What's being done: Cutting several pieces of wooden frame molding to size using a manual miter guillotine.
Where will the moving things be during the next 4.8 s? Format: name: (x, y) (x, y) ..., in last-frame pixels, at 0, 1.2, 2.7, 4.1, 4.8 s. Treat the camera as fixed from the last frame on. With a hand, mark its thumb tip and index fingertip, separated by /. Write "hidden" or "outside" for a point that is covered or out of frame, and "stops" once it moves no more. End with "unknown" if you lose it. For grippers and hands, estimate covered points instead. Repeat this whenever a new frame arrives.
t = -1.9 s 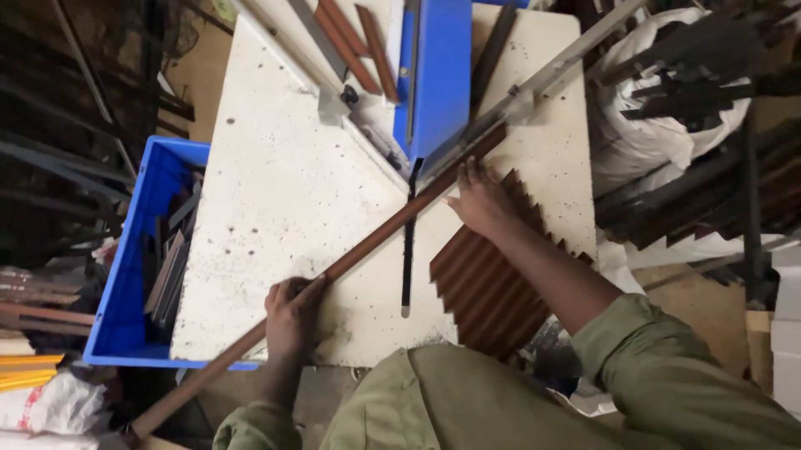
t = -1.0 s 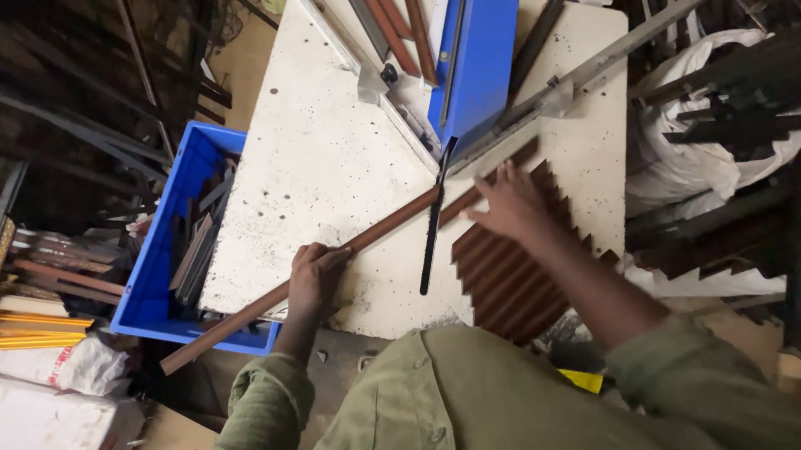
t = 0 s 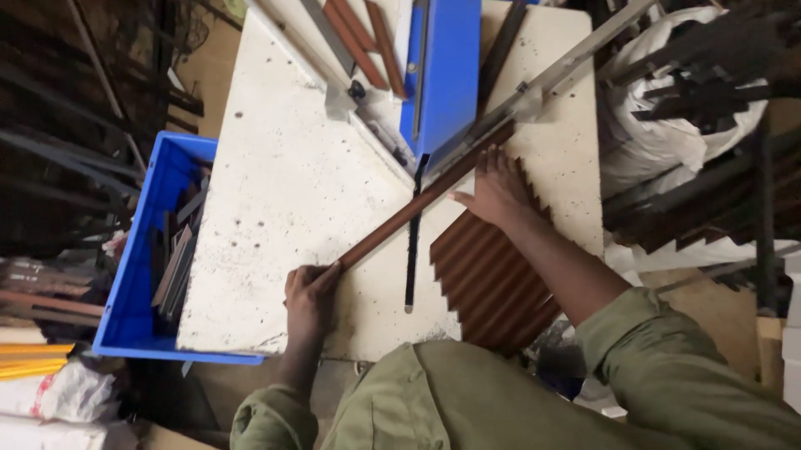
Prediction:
long brown molding strip: (400, 219) (368, 254) (458, 158) (391, 159) (393, 132)
left hand: (333, 279)/(337, 261) (362, 261)/(365, 248) (286, 254)/(282, 239) (402, 173)/(402, 145) (407, 149)/(390, 112)
right hand: (453, 193)/(484, 150) (537, 236)/(503, 218) (450, 175)/(478, 153) (525, 229)/(528, 189) (580, 235)/(583, 201)

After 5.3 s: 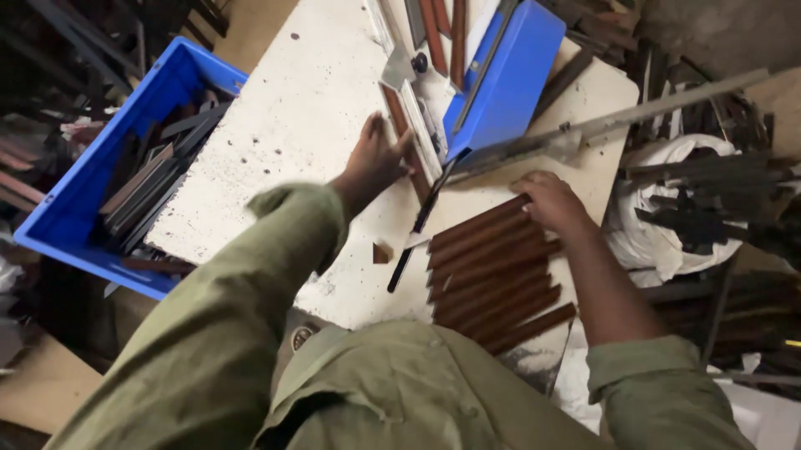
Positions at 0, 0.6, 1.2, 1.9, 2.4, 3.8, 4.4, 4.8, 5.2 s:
long brown molding strip: (405, 144) (277, 190) stops
short brown molding piece: (479, 221) (403, 198) (421, 150) (391, 154) (293, 202) stops
short brown molding piece: (482, 236) (482, 236) (482, 236) (482, 236) (400, 199) (400, 179) (417, 163) (426, 154) (424, 134)
left hand: (413, 175)/(408, 126) (407, 220)/(396, 182) (422, 182)/(411, 125) (406, 174)/(400, 138) (380, 222)/(374, 183) (387, 185)/(400, 173) (396, 168)/(413, 139) (420, 182)/(417, 127) (424, 159)/(423, 106)
right hand: (529, 200)/(515, 179) (454, 236)/(457, 222) (551, 279)/(552, 267) (552, 264)/(542, 238) (456, 243)/(456, 226) (549, 318)/(551, 301) (553, 325)/(553, 308) (555, 311)/(557, 292) (549, 278)/(548, 262)

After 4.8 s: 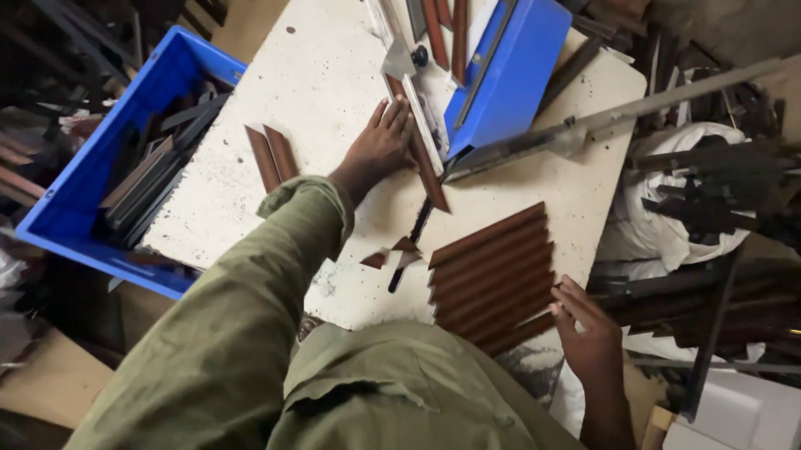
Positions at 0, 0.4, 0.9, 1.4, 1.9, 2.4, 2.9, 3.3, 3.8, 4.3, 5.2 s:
short brown molding piece: (418, 146) (417, 124) (291, 215) (245, 201) stops
short brown molding piece: (488, 235) (488, 235) (469, 252) (384, 229) (411, 151) (409, 143) (254, 284) (200, 305) stops
short brown molding piece: (489, 252) (489, 252) (489, 252) (489, 252) (489, 252) (489, 252) (458, 302) (361, 248) (391, 170) (393, 150) (251, 247)
short brown molding piece: (492, 269) (492, 269) (492, 269) (492, 269) (492, 269) (492, 269) (492, 269) (492, 269) (492, 269) (492, 269) (398, 263)
left hand: (415, 172)/(410, 115) (419, 148)/(417, 92) (334, 257)/(319, 209) (403, 202)/(390, 169) (412, 174)/(406, 112) (418, 162)/(417, 103) (301, 248)/(309, 214) (391, 219)/(387, 187) (406, 188)/(398, 129) (407, 170)/(402, 111) (346, 229)/(338, 209)
right hand: (553, 306)/(556, 286) (547, 272)/(547, 255) (527, 228)/(521, 207) (439, 265)/(439, 247) (530, 292)/(540, 276) (521, 262)/(524, 245) (534, 245)/(522, 231) (438, 269)/(440, 246) (520, 302)/(529, 284) (517, 278)/(520, 258) (472, 269)/(470, 254)

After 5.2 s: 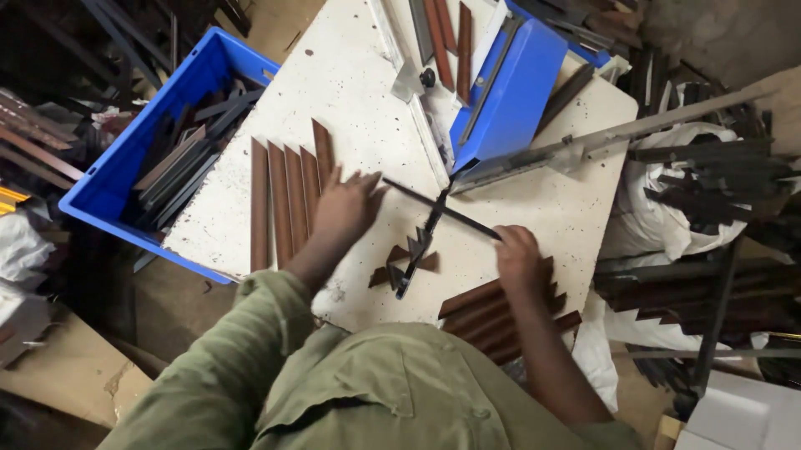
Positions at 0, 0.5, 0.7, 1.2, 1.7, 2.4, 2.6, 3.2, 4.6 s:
short brown molding piece: (327, 169) (316, 144) stops
short brown molding piece: (443, 210) (427, 167) (431, 149) (447, 112) (418, 141) (330, 139) stops
short brown molding piece: (479, 295) (479, 295) (479, 295) (479, 295) (498, 265) (423, 186) (422, 170) (442, 124) (342, 136)
short brown molding piece: (484, 310) (484, 310) (484, 310) (484, 310) (484, 310) (484, 310) (484, 310) (484, 310) (426, 166)
left hand: (388, 191)/(379, 176) (417, 173)/(425, 146) (415, 150)/(421, 123) (439, 156)/(429, 95) (412, 145)/(423, 138) (414, 192)/(416, 162) (412, 174)/(418, 145) (439, 160)/(428, 101) (413, 166)/(422, 141)
right hand: (498, 244)/(497, 230) (507, 286)/(510, 269) (522, 291)/(528, 272) (556, 273)/(564, 255) (554, 249)/(536, 239) (482, 255)/(484, 231) (526, 276)/(531, 258) (567, 283)/(573, 267) (524, 290)/(527, 277)

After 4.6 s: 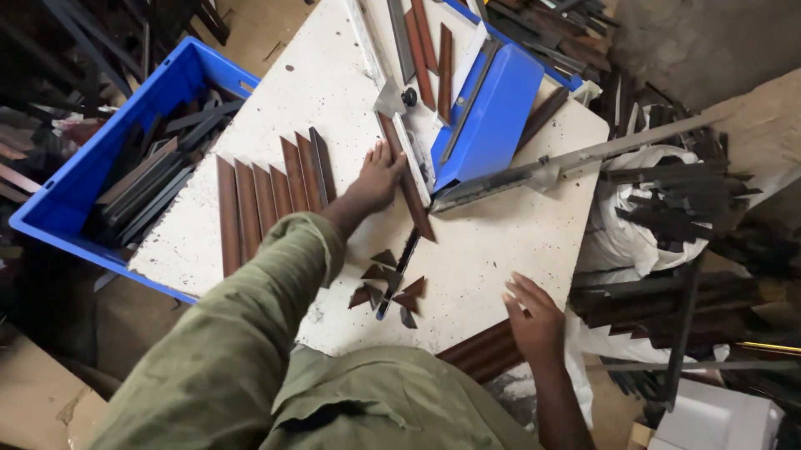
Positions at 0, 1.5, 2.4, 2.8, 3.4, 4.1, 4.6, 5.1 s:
short brown molding piece: (407, 176) (325, 171) (341, 129) stops
short brown molding piece: (479, 342) (442, 222) (418, 149) (416, 139) (344, 183) (354, 127) stops
short brown molding piece: (489, 355) (489, 355) (489, 355) (489, 355) (486, 264) (409, 161) (422, 133) (404, 159)
short brown molding piece: (499, 366) (499, 366) (499, 366) (499, 366) (499, 366) (499, 366) (499, 366) (520, 303)
left hand: (393, 176)/(402, 150) (324, 196)/(330, 190) (408, 167)/(406, 120) (408, 168)/(408, 119) (320, 188)/(356, 176) (390, 165)/(397, 136) (412, 158)/(406, 111) (382, 155)/(402, 153)
right hand: (505, 298)/(508, 285) (484, 264)/(487, 242) (528, 300)/(531, 289) (527, 316)/(523, 295) (512, 293)/(516, 272) (526, 305)/(530, 296) (554, 314)/(558, 308) (546, 321)/(545, 301)

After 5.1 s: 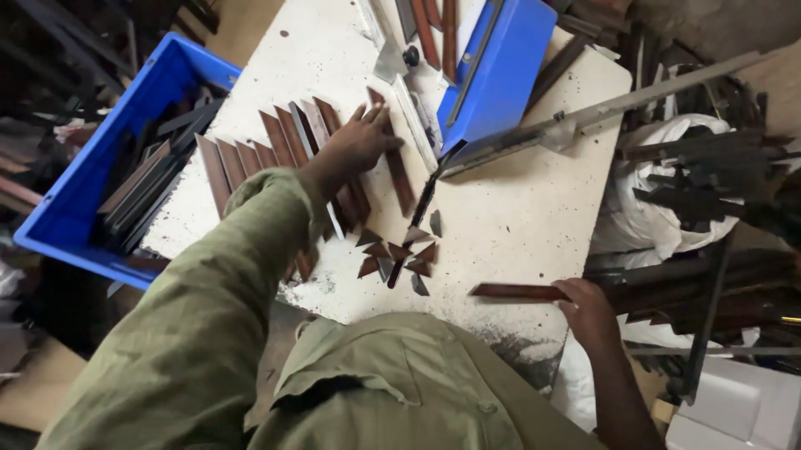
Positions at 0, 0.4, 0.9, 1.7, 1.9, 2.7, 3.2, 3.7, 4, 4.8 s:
long brown molding strip: (217, 186) (217, 186) (217, 186) (217, 186) (217, 186) (211, 234) (195, 240) (47, 175) hidden hidden
short brown molding piece: (233, 171) (233, 171) (233, 171) (233, 171) (233, 171) (275, 198) (296, 202) hidden hidden hidden
short brown molding piece: (250, 162) (250, 162) (250, 162) (250, 162) (250, 162) (287, 198) (301, 204) hidden hidden hidden
short brown molding piece: (267, 157) (267, 157) (267, 157) (267, 157) (267, 157) (276, 208) (272, 221) hidden hidden hidden
short brown molding piece: (278, 141) (278, 141) (278, 141) (278, 141) (278, 141) (274, 215) (250, 230) hidden hidden hidden
short brown molding piece: (292, 139) (292, 139) (292, 139) (292, 139) (292, 139) (291, 208) (273, 219) hidden hidden hidden
short brown molding piece: (305, 135) (305, 135) (305, 135) (305, 135) (305, 135) (299, 205) (280, 217) hidden hidden hidden
short brown molding piece: (318, 127) (318, 127) (318, 127) (318, 127) (318, 127) (303, 203) (285, 218) hidden hidden hidden
short brown molding piece: (332, 122) (332, 122) (332, 122) (332, 122) (332, 122) (310, 202) (287, 220) hidden hidden hidden
short brown molding piece: (392, 153) (323, 175) (331, 124) (331, 124) (331, 124) (319, 198) (296, 218) hidden hidden hidden
short brown molding piece: (523, 292) (436, 218) (394, 163) (408, 129) (402, 141) (334, 189) (315, 210) hidden hidden hidden
small triangular molding offcuts: (398, 254) (398, 254) (398, 254) (398, 254) (398, 254) (398, 254) (398, 254) (398, 254) (340, 313) hidden
left hand: (378, 147)/(399, 144) (350, 204)/(363, 190) (377, 159)/(388, 126) (403, 147)/(406, 99) (394, 139)/(406, 132) (297, 201)/(243, 199) (275, 224)/(246, 201) (215, 374)/(189, 357) (229, 353)/(214, 330) (270, 381)/(262, 358)
right hand: (556, 307)/(554, 286) (476, 242)/(479, 224) (538, 294)/(547, 278) (583, 301)/(589, 290) (575, 297)/(582, 286) (333, 190)/(358, 169) (348, 189)/(356, 178) (200, 112)/(209, 119) (305, 275)/(302, 240) (567, 280)/(575, 276)

